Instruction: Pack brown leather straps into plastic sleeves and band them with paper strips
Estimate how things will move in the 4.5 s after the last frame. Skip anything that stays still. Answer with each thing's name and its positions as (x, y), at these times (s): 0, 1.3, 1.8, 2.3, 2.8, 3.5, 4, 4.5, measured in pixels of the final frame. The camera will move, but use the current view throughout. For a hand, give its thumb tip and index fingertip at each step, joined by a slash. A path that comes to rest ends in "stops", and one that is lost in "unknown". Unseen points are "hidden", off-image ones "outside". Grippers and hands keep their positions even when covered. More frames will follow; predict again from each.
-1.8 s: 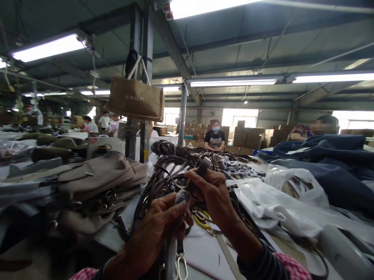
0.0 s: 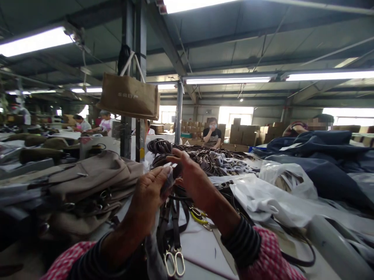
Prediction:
brown leather strap: (174, 173) (175, 140) (177, 104) (180, 116) (171, 134) (173, 156) (212, 214) (253, 272)
translucent plastic sleeve: (153, 237) (114, 206) (148, 157) (133, 187) (162, 172) (172, 190) (222, 216) (253, 272)
left hand: (177, 171)/(172, 181) (149, 145)/(140, 156) (171, 93)/(165, 110) (156, 134)/(155, 151) (177, 79)/(183, 82) (179, 101)/(169, 103) unknown
right hand: (183, 151)/(172, 150) (208, 106)/(194, 115) (185, 90)/(182, 102) unknown

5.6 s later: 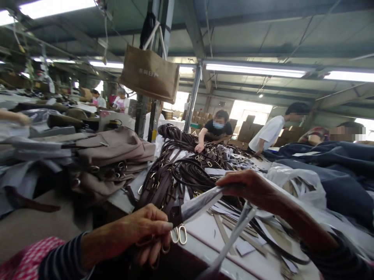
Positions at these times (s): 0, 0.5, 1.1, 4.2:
brown leather strap: (202, 202) (183, 180) (188, 195) (200, 215)
translucent plastic sleeve: (207, 199) (183, 187) (182, 197) (203, 215)
left hand: (174, 224)/(167, 249) (191, 152)/(195, 149) (188, 202)/(189, 209) unknown
right hand: (222, 192)/(216, 187) (181, 199)/(181, 215) (181, 222)/(177, 239) (218, 204)/(218, 212)

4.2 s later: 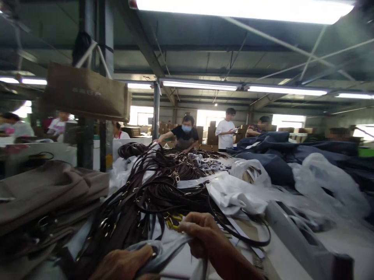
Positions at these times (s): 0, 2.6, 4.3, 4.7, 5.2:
brown leather strap: (162, 249) (150, 234) (164, 216) (165, 194) (163, 202)
translucent plastic sleeve: (167, 246) (157, 224) (167, 213) (169, 187) (164, 197)
right hand: (182, 225)/(184, 233) (174, 213)/(173, 220) (187, 214)/(186, 221) (172, 203)/(164, 202) (165, 208)/(164, 203)

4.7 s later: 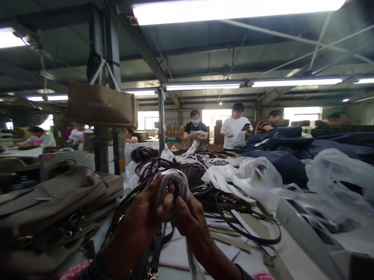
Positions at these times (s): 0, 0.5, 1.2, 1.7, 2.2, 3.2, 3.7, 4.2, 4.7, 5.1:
brown leather strap: (172, 193) (171, 200) (169, 222) (198, 250) (197, 242) (189, 218) (178, 229) (177, 233) (184, 233) (188, 230)
translucent plastic sleeve: (175, 187) (172, 195) (169, 222) (198, 250) (196, 236) (194, 212) (178, 226) (177, 231) (184, 229) (187, 226)
paper strip: hidden hidden hidden hidden hidden hidden hidden (206, 235) (197, 234) (196, 226)
left hand: (161, 178)/(171, 190) (158, 179)/(165, 204) (173, 232)/(175, 224) (192, 254)/(195, 259) (199, 264)/(208, 252) (189, 219)/(183, 231) (179, 217)/(179, 219) (173, 218)/(176, 219) (181, 221)/(183, 222) (187, 217)/(186, 221)
right hand: (179, 201)/(172, 200) (173, 205)/(172, 202) (184, 219)/(178, 223) (211, 273)/(197, 251) (203, 261)/(191, 254) (225, 215)/(226, 221) (215, 251)/(214, 253) (221, 240)/(217, 246) (216, 239)/(210, 248) (207, 239)/(204, 247)

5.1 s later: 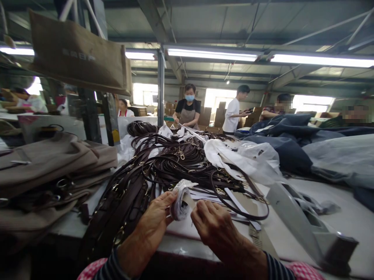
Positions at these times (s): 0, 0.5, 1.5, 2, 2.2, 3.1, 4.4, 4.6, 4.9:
brown leather strap: (181, 204) (186, 203) (187, 217) (180, 209) (187, 214) (183, 221) hidden hidden hidden
translucent plastic sleeve: (181, 201) (188, 198) (187, 217) (180, 209) (187, 214) (183, 219) hidden hidden hidden
left hand: (181, 192)/(180, 196) (191, 199)/(184, 208) (186, 214)/(189, 207) (186, 230)/(193, 225) unknown
right hand: (201, 214)/(196, 220) (196, 209)/(193, 214) (191, 226)/(189, 220) (188, 222)/(189, 221) (194, 223)/(196, 222) (205, 220)/(190, 202) (345, 230)/(342, 234) (348, 230)/(346, 232) (368, 243)/(370, 251)

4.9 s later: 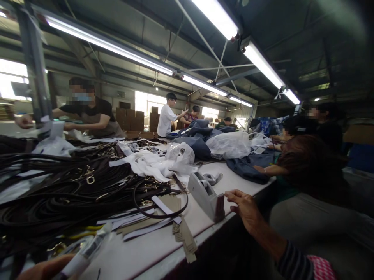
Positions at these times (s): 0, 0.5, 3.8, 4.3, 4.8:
right hand: (225, 195)/(227, 199) (225, 215)/(233, 222) unknown

